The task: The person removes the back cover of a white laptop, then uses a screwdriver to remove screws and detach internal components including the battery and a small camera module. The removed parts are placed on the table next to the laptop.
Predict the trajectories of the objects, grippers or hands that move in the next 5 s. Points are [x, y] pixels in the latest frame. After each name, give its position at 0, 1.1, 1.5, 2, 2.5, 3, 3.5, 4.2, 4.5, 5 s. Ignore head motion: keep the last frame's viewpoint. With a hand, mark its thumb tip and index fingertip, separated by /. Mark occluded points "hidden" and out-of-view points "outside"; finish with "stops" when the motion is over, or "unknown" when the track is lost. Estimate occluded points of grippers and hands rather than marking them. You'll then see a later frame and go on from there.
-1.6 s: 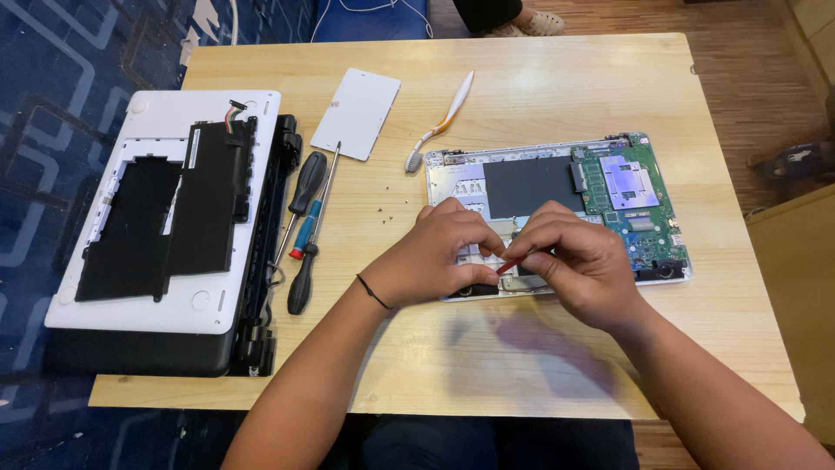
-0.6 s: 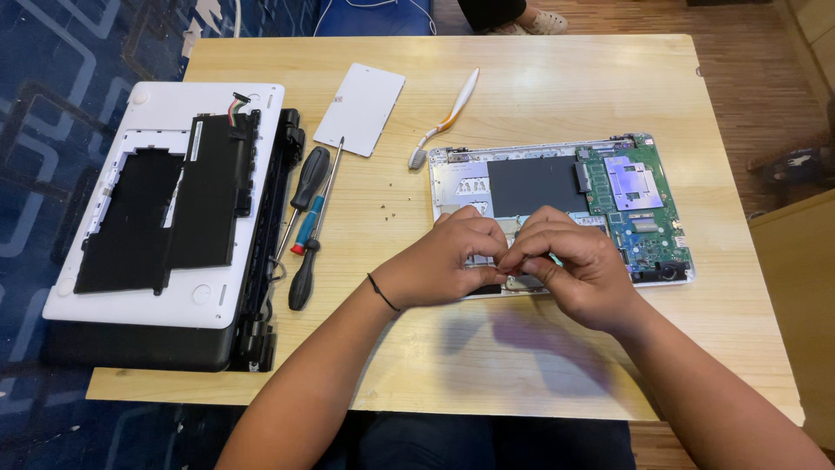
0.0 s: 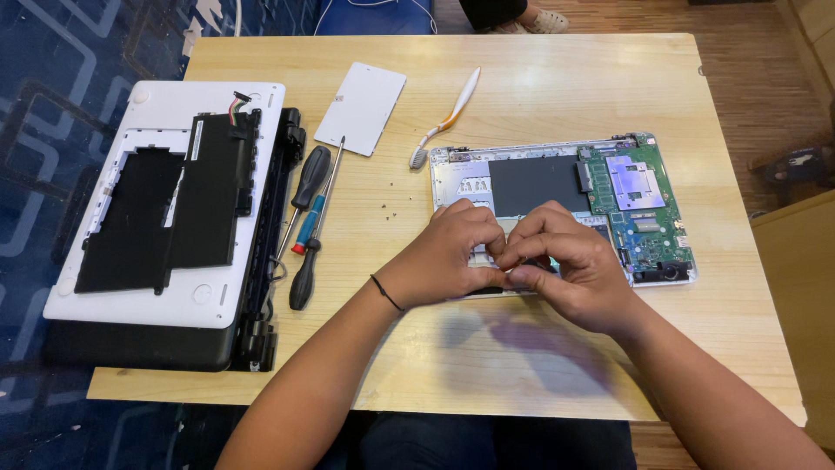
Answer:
small red screwdriver: [504, 262] [534, 228] [539, 234] [472, 256] [465, 204] [472, 221] [444, 272] [441, 266] [439, 266] [438, 259]
left hand: [516, 284]/[496, 267] [504, 250]/[500, 243] [452, 228]/[450, 228] [392, 235]/[392, 233] [434, 230]/[432, 216] [447, 231]/[438, 226] [437, 264]/[446, 256] [448, 281]/[448, 276] [459, 289]/[434, 276] [461, 285]/[444, 270]
right hand: [507, 268]/[499, 264] [564, 217]/[564, 213] [570, 214]/[570, 211] [484, 243]/[490, 233] [486, 179]/[495, 182] [486, 201]/[494, 198] [437, 260]/[442, 254] [439, 268]/[441, 272] [438, 281]/[427, 269] [443, 266]/[435, 259]

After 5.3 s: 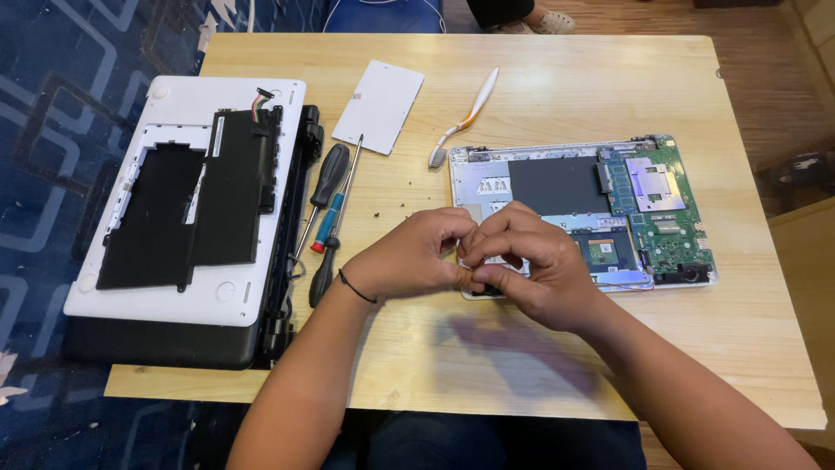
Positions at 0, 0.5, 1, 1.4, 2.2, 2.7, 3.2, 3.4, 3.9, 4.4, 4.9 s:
small red screwdriver: [465, 256] [467, 261] [467, 259] [484, 258] [518, 206] [554, 183] [715, 237] [738, 245] [706, 266] [698, 266] [696, 272]
black wired speaker module: [485, 290] [485, 290] [485, 290] [485, 290] [485, 290] [485, 290] [485, 290] [517, 287] [524, 301] [549, 337] [549, 337]
left hand: [490, 291]/[471, 269] [485, 287]/[468, 278] [485, 287]/[470, 270] [463, 278]/[470, 261] [396, 222]/[391, 224] [373, 186]/[380, 179] [495, 246]/[502, 239] [518, 306]/[516, 272] [523, 312]/[520, 288] [510, 310]/[511, 293] [523, 306]/[526, 281]
right hand: [467, 269]/[463, 261] [470, 268]/[462, 271] [480, 261]/[468, 255] [491, 244]/[489, 240] [543, 187]/[545, 182] [584, 160]/[585, 154] [749, 220]/[762, 217] [762, 223]/[787, 229] [716, 248]/[731, 247] [704, 248]/[716, 249] [698, 258]/[702, 263]

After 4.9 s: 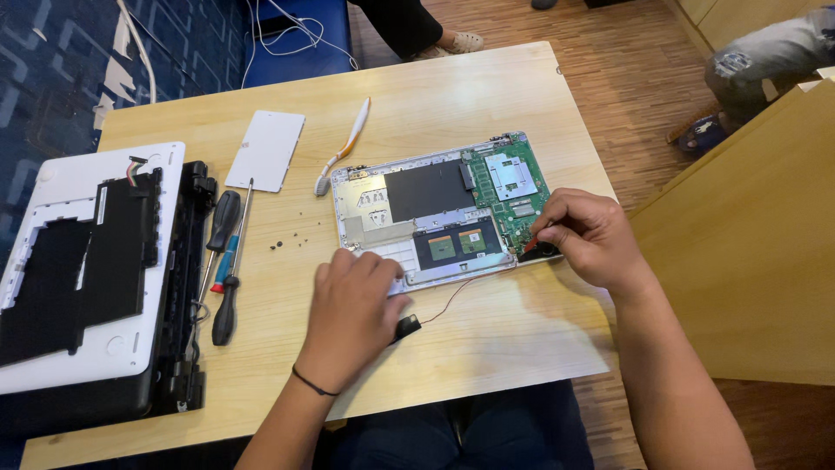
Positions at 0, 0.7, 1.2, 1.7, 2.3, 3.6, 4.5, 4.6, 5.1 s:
small red screwdriver: [532, 243] [532, 235] [534, 230] [536, 226] [583, 202] [582, 225] [581, 217] [579, 217] [589, 214]
left hand: [402, 303]/[399, 280] [544, 259]/[531, 240] [542, 250]/[534, 241] [542, 246]/[531, 233] [506, 219]/[507, 224] [565, 239]/[572, 217] [581, 231]/[584, 228] [585, 236]/[571, 226] [585, 240]/[574, 219]
right hand: [531, 231]/[535, 234] [533, 233]/[528, 227] [536, 226]/[531, 219] [538, 218]/[534, 214] [605, 178]/[615, 176] [587, 211]/[580, 207] [591, 207]/[588, 199] [588, 209]/[588, 203] [614, 192]/[612, 191]

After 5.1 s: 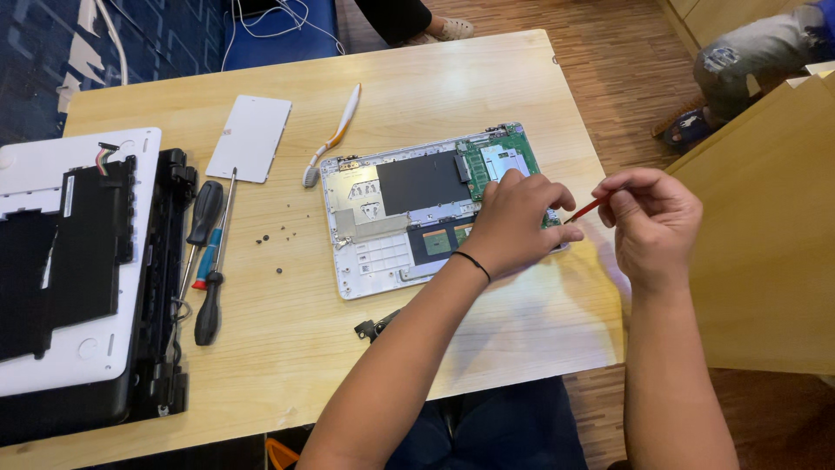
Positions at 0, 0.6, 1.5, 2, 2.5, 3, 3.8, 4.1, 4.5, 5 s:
small red screwdriver: [587, 209] [583, 211] [576, 212] [589, 210] [613, 193] [595, 196] [583, 196] [583, 193] [590, 185] [543, 225]
black wired speaker module: [376, 328] [376, 328] [376, 328] [376, 328] [376, 328] [376, 328] [475, 312] [518, 305] [471, 310] [455, 327]
black wired speaker module: [539, 244] [539, 244] [539, 244] [539, 244] [539, 244] [539, 244] [539, 244] [553, 241] [560, 201] [502, 233]
left hand: [582, 236]/[570, 214] [569, 223]/[576, 222] [581, 230]/[562, 222] [562, 230]/[557, 235] [383, 240]/[381, 235] [275, 271]/[275, 275] [521, 261]/[514, 254] [539, 236]/[538, 241] [496, 226]/[496, 228] [521, 260]/[507, 232]
right hand: [613, 187]/[611, 185] [600, 193]/[596, 190] [581, 204]/[580, 199] [608, 193]/[608, 193] [635, 177]/[638, 176] [617, 181]/[623, 179] [610, 169]/[612, 168] [612, 168]/[612, 168] [625, 173]/[617, 177] [578, 209]/[578, 203]

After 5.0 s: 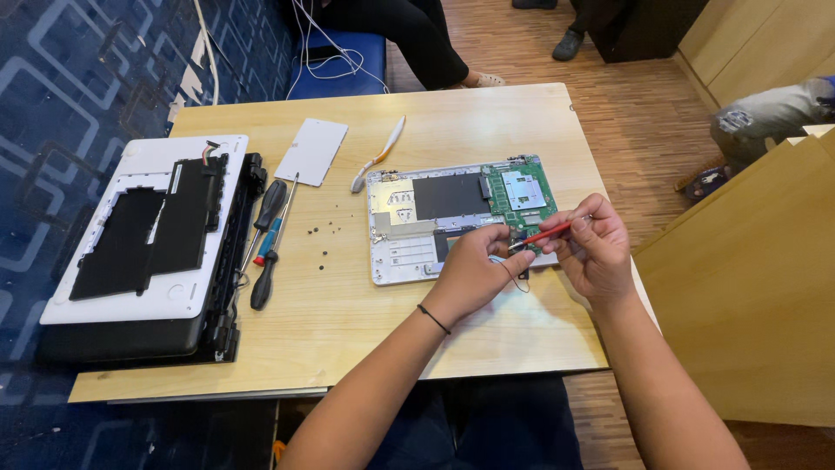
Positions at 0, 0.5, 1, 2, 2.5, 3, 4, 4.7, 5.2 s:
small red screwdriver: [548, 234] [528, 243] [522, 245] [544, 226] [510, 243] hidden hidden hidden hidden
black wired speaker module: [466, 300] [456, 320] [452, 324] [445, 312] [446, 317] stops
black wired speaker module: [514, 243] [501, 239] [498, 242] [465, 232] [480, 242] [485, 253] stops
left hand: [526, 256]/[517, 236] [507, 262]/[499, 226] [502, 257]/[500, 228] [473, 247]/[468, 233] [485, 255]/[489, 234] [490, 264]/[496, 241] [487, 268]/[494, 247] stops
right hand: [578, 220]/[578, 217] [520, 246]/[523, 231] [522, 248]/[513, 236] [548, 235]/[543, 228] [512, 244]/[508, 244] [505, 251]/[507, 263] [494, 260]/[491, 253] [494, 263]/[491, 254] [489, 257]/[488, 258]

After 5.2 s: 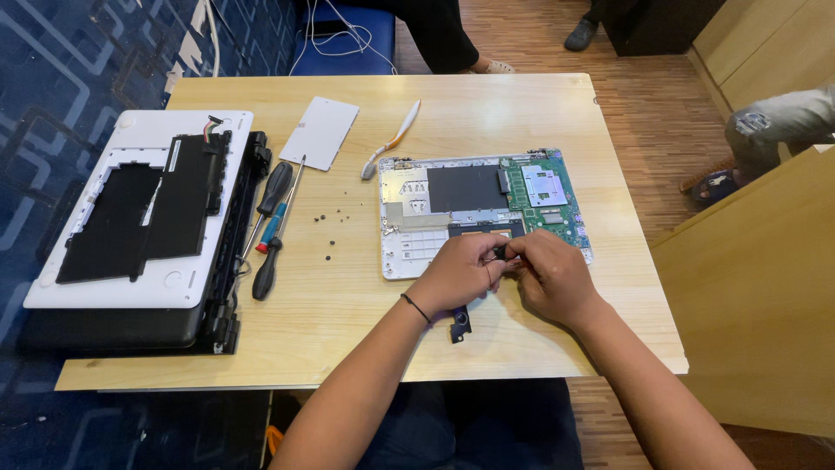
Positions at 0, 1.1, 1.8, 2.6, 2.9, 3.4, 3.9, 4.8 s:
black wired speaker module: [459, 324] [459, 326] [461, 325] [456, 316] [283, 264] [182, 234] [102, 210] [102, 210]
black wired speaker module: [500, 252] [501, 256] [503, 254] [496, 236] [291, 157] [156, 160] [151, 168] [151, 168]
left hand: [504, 265]/[516, 247] [503, 271]/[518, 252] [506, 267]/[520, 248] [490, 249]/[503, 227] [289, 187]/[295, 138] [144, 170]/[143, 162] [227, 165]/[248, 129] [451, 206]/[452, 212]
right hand: [508, 256]/[507, 257] [508, 258]/[510, 265] [510, 257]/[509, 260] [523, 250]/[535, 252] [532, 241]/[536, 246] [536, 242]/[536, 248] [528, 232]/[527, 236] [461, 210]/[450, 191]

